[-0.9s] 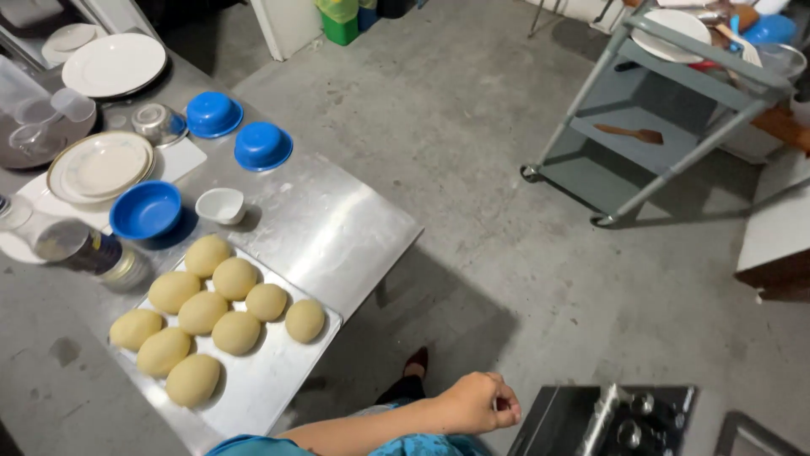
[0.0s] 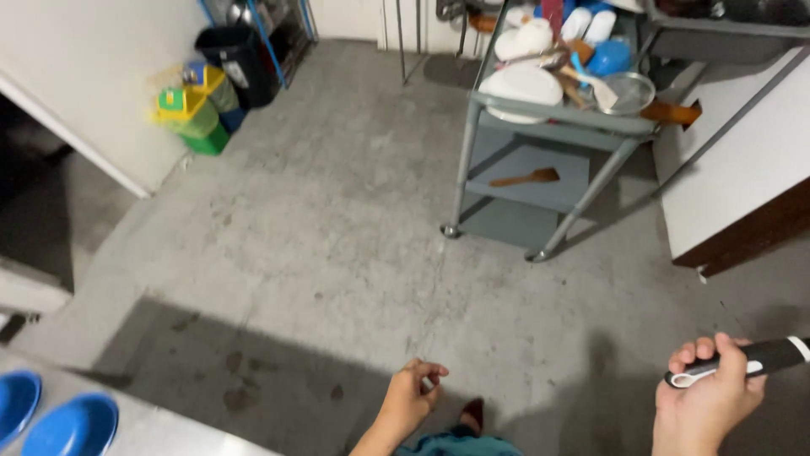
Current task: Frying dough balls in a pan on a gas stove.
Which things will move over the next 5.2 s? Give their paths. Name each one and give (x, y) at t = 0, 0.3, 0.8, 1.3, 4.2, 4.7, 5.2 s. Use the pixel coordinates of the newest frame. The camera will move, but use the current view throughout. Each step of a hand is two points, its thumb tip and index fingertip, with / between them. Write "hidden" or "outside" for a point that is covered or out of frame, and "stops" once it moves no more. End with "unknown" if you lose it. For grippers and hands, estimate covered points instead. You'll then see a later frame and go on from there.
black slotted spatula: (775, 355) (730, 215) (761, 197) (802, 181) hidden (735, 52) (705, 38)
rectangular metal tray: hidden outside outside outside outside outside (571, 17)
left hand: (441, 384)/(446, 372) (438, 308)/(444, 300) (449, 193)/(451, 193) (490, 173)/(497, 173) (578, 3)/(575, 4) outside (595, 58)/(592, 59)
right hand: (716, 336)/(722, 347) (661, 233)/(669, 238) (679, 214)/(679, 223) (680, 215)/(681, 222) unknown

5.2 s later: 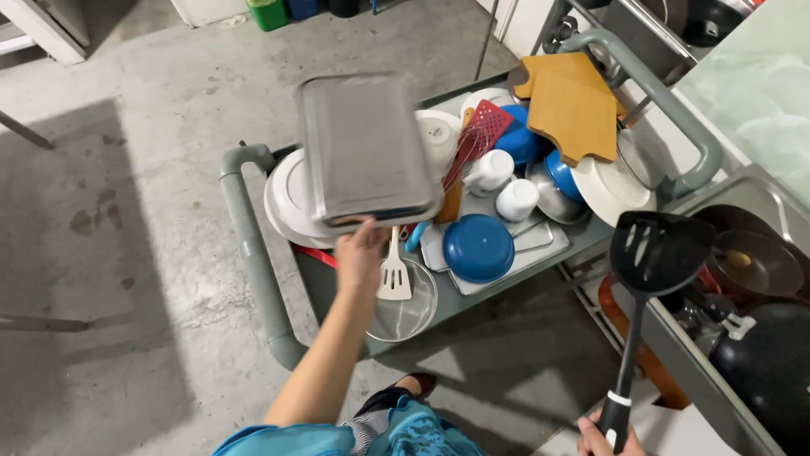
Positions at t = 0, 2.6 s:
black slotted spatula: (639, 310) (686, 394)
rectangular metal tray: (367, 149) (319, 202)
white oval plate: (613, 185) (580, 184)
left hand: (369, 222)/(366, 221) (579, 204)/(582, 202)
right hand: (583, 423)/(596, 420) outside

